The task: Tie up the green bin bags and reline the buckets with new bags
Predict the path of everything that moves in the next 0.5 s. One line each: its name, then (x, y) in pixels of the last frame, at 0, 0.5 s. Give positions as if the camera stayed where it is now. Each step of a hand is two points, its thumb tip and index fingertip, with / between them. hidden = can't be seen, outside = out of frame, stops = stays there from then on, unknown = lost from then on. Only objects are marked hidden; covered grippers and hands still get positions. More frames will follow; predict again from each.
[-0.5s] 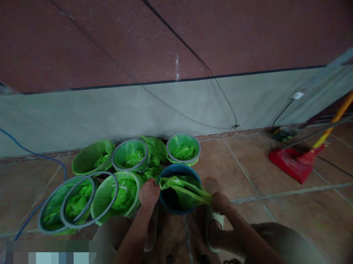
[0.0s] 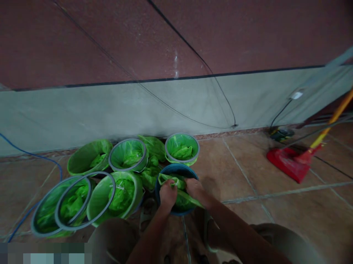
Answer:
left hand: (174, 187)/(173, 183) (153, 198)/(146, 188)
right hand: (187, 186)/(184, 183) (199, 179)/(200, 175)

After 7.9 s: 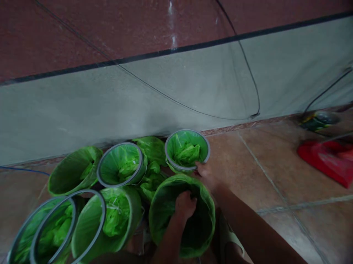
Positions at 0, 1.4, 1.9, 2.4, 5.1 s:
green bin bag: (182, 215) (195, 210) stops
blue plastic bucket: (182, 216) (195, 212) stops
left hand: (194, 199)/(193, 198) (192, 190)/(189, 187) (182, 179)/(184, 183) (191, 185)/(190, 189) (172, 170)/(175, 173)
right hand: (194, 161)/(194, 163) (217, 189)/(225, 186) (198, 175)/(195, 173) (202, 174)/(198, 171) (202, 172)/(201, 169)

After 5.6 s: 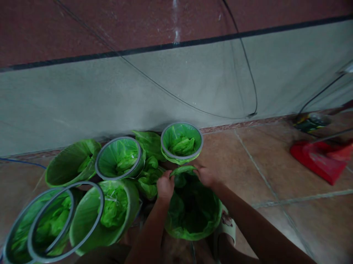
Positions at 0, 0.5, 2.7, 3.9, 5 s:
green bin bag: (192, 202) (187, 195) (196, 200) (196, 205) (192, 211)
blue plastic bucket: (192, 204) (187, 197) (196, 201) (196, 206) (192, 215)
left hand: (172, 177)/(172, 172) (171, 170)/(163, 159) (165, 170)/(162, 165) (172, 183)/(170, 178) (90, 233)/(86, 225)
right hand: (194, 171)/(193, 169) (203, 178)/(208, 170) (214, 179)/(215, 182) (193, 173)/(189, 167) (189, 261)/(183, 259)

